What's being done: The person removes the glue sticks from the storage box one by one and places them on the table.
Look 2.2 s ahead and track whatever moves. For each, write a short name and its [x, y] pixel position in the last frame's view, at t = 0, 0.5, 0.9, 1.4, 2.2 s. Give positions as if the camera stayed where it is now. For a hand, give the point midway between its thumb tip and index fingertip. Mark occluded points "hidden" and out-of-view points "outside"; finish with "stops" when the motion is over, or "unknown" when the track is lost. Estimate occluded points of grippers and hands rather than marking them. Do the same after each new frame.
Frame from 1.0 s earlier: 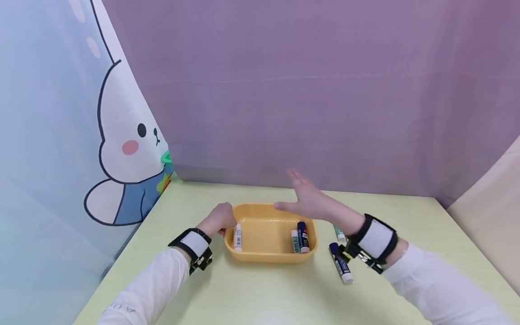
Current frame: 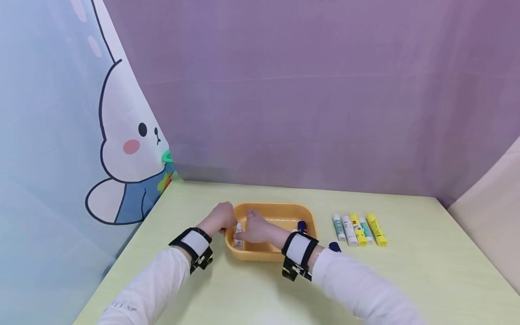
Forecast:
right hand: [240, 222] [237, 228] [236, 241] [235, 240] unknown

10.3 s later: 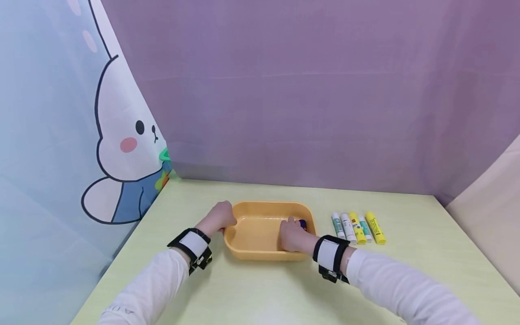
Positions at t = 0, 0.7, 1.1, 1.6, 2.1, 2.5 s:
green and white glue stick: hidden hidden hidden [295, 238] [315, 213] [340, 210]
right hand: [282, 237] [283, 239] [283, 239] [284, 227] [305, 208] [328, 205]

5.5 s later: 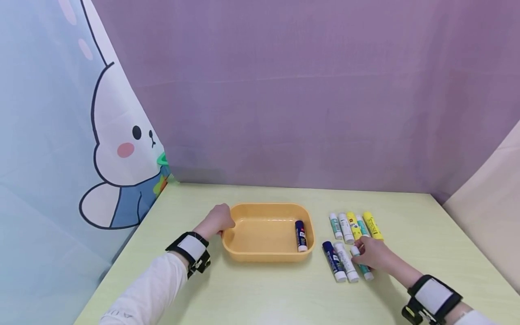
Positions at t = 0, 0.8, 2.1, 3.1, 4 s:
dark blue glue stick: [301, 236] [301, 236] [301, 236] hidden [288, 228]
right hand: [353, 256] [358, 243] [282, 198] [283, 230] [289, 238]

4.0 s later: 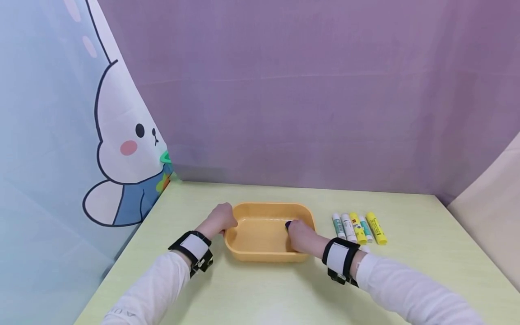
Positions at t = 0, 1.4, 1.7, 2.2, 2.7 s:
dark blue glue stick: [290, 227] [298, 226] [312, 213] [345, 207] [382, 214]
right hand: [291, 238] [294, 227] [308, 216] [338, 207] [375, 212]

